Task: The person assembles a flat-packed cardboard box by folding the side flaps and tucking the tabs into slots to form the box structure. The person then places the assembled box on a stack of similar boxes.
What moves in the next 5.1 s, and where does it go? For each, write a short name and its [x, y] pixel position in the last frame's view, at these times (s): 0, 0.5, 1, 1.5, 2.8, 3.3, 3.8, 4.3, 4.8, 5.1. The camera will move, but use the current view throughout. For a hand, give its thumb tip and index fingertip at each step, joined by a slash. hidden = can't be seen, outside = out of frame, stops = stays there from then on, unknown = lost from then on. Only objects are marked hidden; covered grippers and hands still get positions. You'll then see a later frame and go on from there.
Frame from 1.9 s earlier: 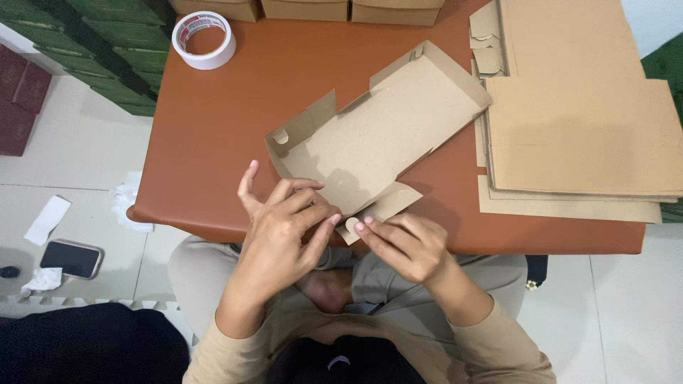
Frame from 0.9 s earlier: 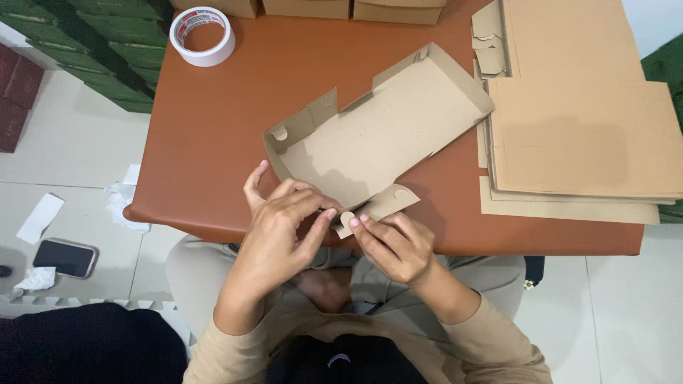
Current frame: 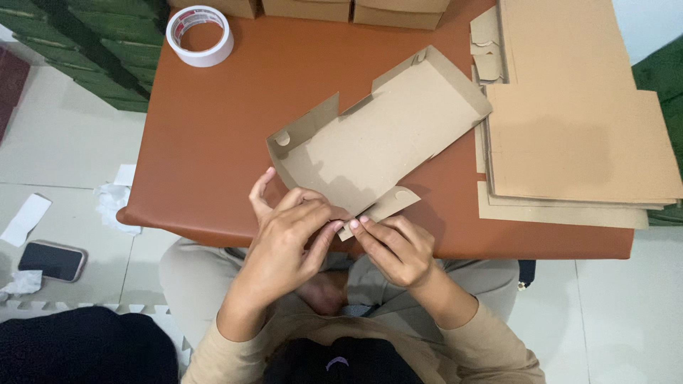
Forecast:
brown cardboard box with hinged lid: [376, 139] [376, 134] [372, 129] [365, 120] [353, 126] [362, 113] [349, 108] [356, 124] [357, 116] [352, 114]
left hand: [341, 223]/[344, 224] [349, 236]/[340, 234] [320, 220]/[311, 225] [338, 192]/[334, 173] [335, 190]/[331, 199] [336, 195]/[334, 204] [346, 189]/[344, 192] [338, 188]/[348, 187] [344, 195]/[346, 195] [344, 193]/[346, 192]
right hand: [362, 234]/[354, 229] [360, 223]/[354, 215] [345, 219]/[336, 219] [377, 188]/[376, 169] [428, 149]/[417, 136] [418, 146]/[395, 127] [370, 168]/[357, 148] [475, 71]/[480, 84] [466, 63]/[422, 83] [466, 76]/[415, 91]

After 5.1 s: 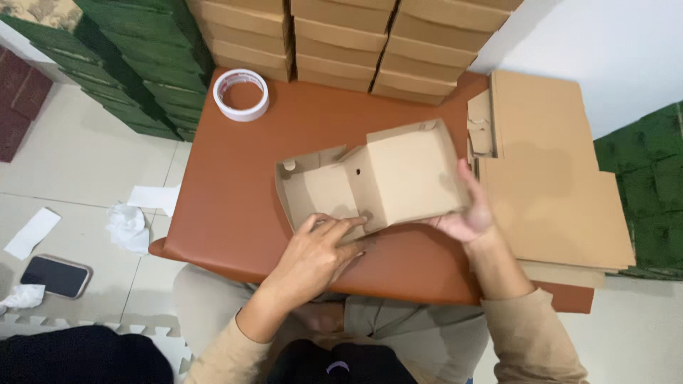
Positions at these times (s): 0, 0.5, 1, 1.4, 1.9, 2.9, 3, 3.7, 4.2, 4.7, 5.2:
brown cardboard box with hinged lid: [371, 181] [347, 186] [353, 190] [362, 190] [361, 191] [362, 188] [365, 188] [368, 187] [361, 188] [354, 181] [363, 167]
left hand: [364, 250]/[364, 248] [350, 243]/[350, 246] [343, 239]/[343, 245] [349, 248]/[349, 250] [349, 245]/[346, 245] [347, 242]/[345, 242] [345, 238]/[344, 243] [349, 246]/[347, 248] [342, 249]/[352, 239] [331, 260]/[331, 241] [361, 255]/[359, 261]
right hand: [464, 160]/[421, 162] [396, 195]/[405, 163] [359, 231]/[356, 228] [358, 230]/[358, 230] [356, 231]/[358, 229] [357, 231]/[353, 228] [356, 231]/[350, 229] [344, 229]/[346, 232] [341, 222]/[344, 221] [373, 229]/[369, 229] [372, 270]/[366, 239]

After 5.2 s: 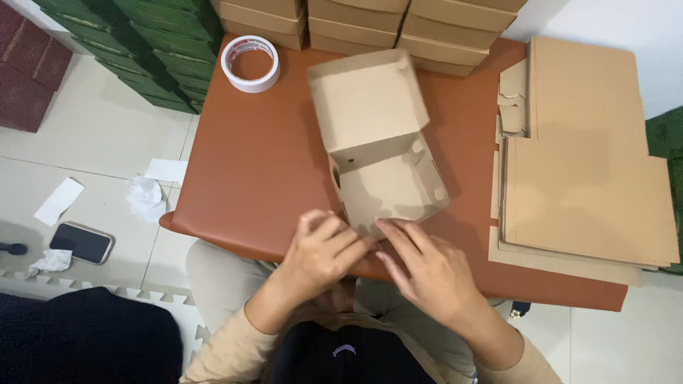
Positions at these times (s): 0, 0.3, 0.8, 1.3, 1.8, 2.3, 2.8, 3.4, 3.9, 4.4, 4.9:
brown cardboard box with hinged lid: [376, 144] [363, 163] [368, 159] [377, 160] [374, 158] [371, 159] [362, 163] [357, 167] [360, 165] [360, 159] [359, 157]
left hand: [369, 239]/[367, 246] [330, 209]/[344, 188] [362, 215]/[356, 212] [366, 214]/[362, 210] [370, 205]/[362, 208] [370, 204]/[366, 205] [370, 204]/[367, 208] [372, 205]/[365, 205] [374, 206]/[368, 205] [363, 225]/[374, 195] [365, 216]/[377, 196]
right hand: [380, 255]/[376, 222] [406, 258]/[424, 241] [391, 230]/[391, 222] [379, 224]/[378, 221] [375, 230]/[382, 239] [379, 224]/[383, 236] [383, 221]/[387, 240] [381, 224]/[385, 241] [381, 223]/[383, 239] [384, 212]/[392, 228] [384, 202]/[378, 203]

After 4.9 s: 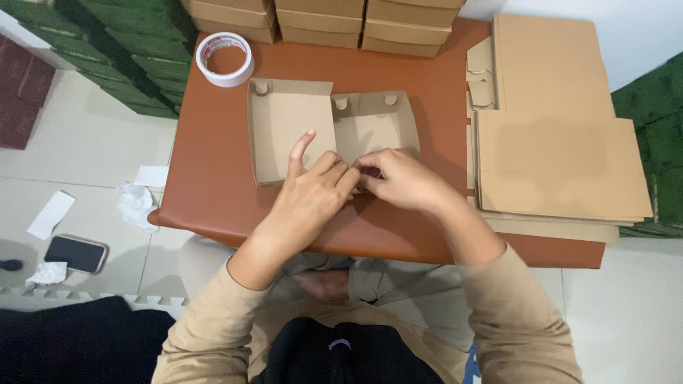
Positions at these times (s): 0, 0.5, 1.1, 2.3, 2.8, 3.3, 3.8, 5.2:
brown cardboard box with hinged lid: [333, 138] [331, 139] [353, 137] [363, 101] [366, 124] [361, 119] [361, 117] [365, 108]
left hand: [345, 194]/[353, 173] [346, 187]/[346, 181] [288, 147]/[309, 128] [308, 93]/[317, 76] [312, 107]/[325, 87] [304, 177]/[333, 96] [312, 153]/[346, 103] [321, 138]/[321, 118]
right hand: [361, 178]/[356, 181] [355, 178]/[356, 182] [409, 132]/[421, 101] [411, 106]/[406, 87] [408, 126]/[404, 100] [437, 133]/[413, 112] [402, 171]/[388, 119] [399, 161]/[392, 110]

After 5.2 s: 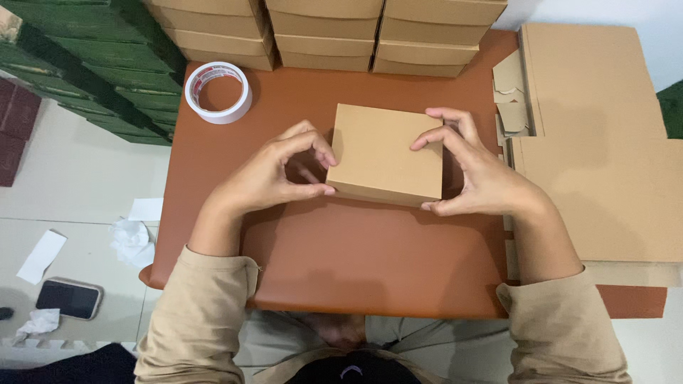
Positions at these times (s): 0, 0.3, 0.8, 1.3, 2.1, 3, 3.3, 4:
brown cardboard box with hinged lid: [385, 155] [383, 156] [386, 156] [383, 154] [387, 156] [388, 151] [396, 156] [358, 150]
left hand: [333, 191]/[332, 170] [324, 196]/[333, 169] [326, 199]/[326, 153] [328, 195]/[325, 169] [339, 187]/[329, 184] [341, 183]/[328, 151] [346, 217]/[335, 120] [335, 208]/[310, 83]
right hand: [425, 208]/[415, 150] [426, 208]/[414, 152] [424, 213]/[418, 147] [416, 219]/[408, 153] [352, 190]/[347, 128] [348, 198]/[344, 138] [403, 212]/[397, 136] [401, 195]/[397, 181]

